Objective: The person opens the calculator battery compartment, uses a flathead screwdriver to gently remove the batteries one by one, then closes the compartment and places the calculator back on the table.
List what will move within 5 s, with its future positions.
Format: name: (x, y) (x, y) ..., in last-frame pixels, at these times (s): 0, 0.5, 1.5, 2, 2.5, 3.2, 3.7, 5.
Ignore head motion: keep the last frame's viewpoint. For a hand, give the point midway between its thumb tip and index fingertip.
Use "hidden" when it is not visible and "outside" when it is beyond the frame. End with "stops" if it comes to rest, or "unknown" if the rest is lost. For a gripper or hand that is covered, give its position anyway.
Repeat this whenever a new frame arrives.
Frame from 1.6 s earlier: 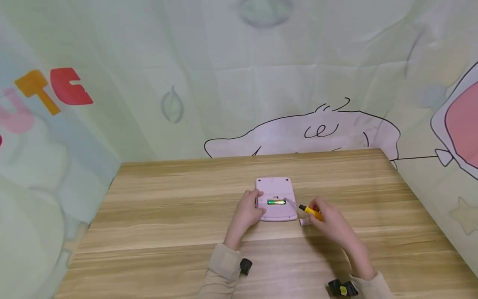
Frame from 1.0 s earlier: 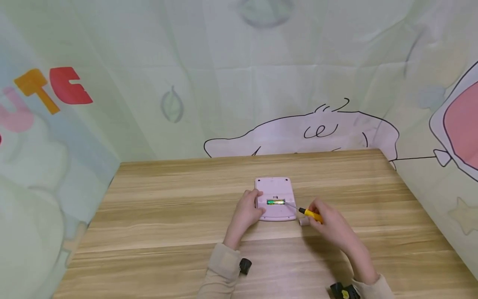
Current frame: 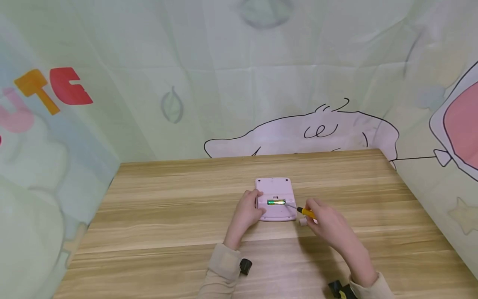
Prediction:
yellow-handled screwdriver: (306, 213) (304, 211) (300, 209) (304, 211) (308, 211) (311, 211) (311, 211) (328, 204)
right hand: (296, 215) (295, 214) (289, 209) (293, 214) (296, 212) (301, 213) (300, 212) (317, 203)

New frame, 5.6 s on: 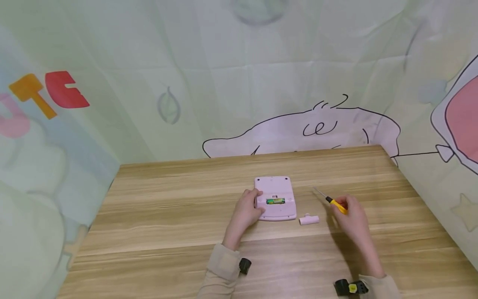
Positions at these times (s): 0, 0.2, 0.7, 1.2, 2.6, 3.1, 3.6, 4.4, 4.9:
right hand: (324, 203) (324, 204) (326, 208) (326, 210) (326, 211) (328, 208) (325, 203) (313, 202) (302, 202)

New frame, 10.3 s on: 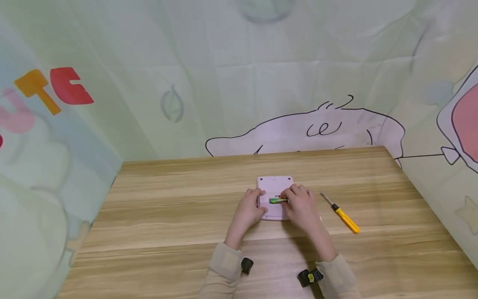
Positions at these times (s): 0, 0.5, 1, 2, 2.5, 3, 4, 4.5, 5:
green battery: (279, 200) (279, 200) (279, 200) (283, 201) (287, 200) (296, 201) (310, 201) (314, 201) (316, 202)
right hand: (273, 199) (273, 200) (272, 200) (276, 200) (280, 200) (289, 200) (302, 200) (307, 201) (310, 202)

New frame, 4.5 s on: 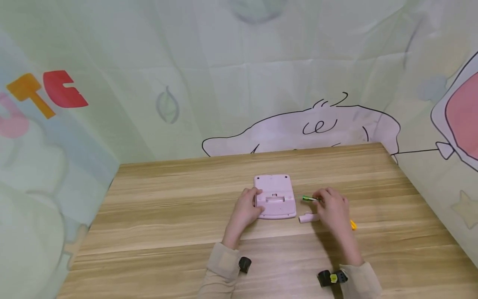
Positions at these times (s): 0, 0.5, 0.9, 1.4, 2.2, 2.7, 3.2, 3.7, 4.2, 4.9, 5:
right hand: (304, 199) (306, 200) (306, 201) (307, 202) (307, 202) (307, 201) (300, 207) (296, 213) stops

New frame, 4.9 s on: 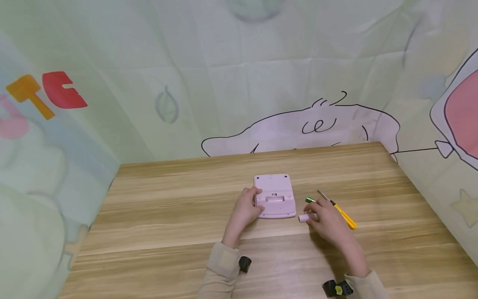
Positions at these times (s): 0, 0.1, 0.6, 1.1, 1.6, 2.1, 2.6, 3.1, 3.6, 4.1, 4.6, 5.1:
pink battery cover: (307, 218) (307, 218) (306, 217) (306, 216) (306, 216) (306, 217) (306, 219) (305, 217) (303, 214) (300, 211) (292, 209) (286, 211)
right hand: (295, 215) (295, 215) (295, 215) (295, 215) (296, 215) (296, 215) (299, 213) (298, 211) (297, 209) (294, 205) (285, 204) (279, 204)

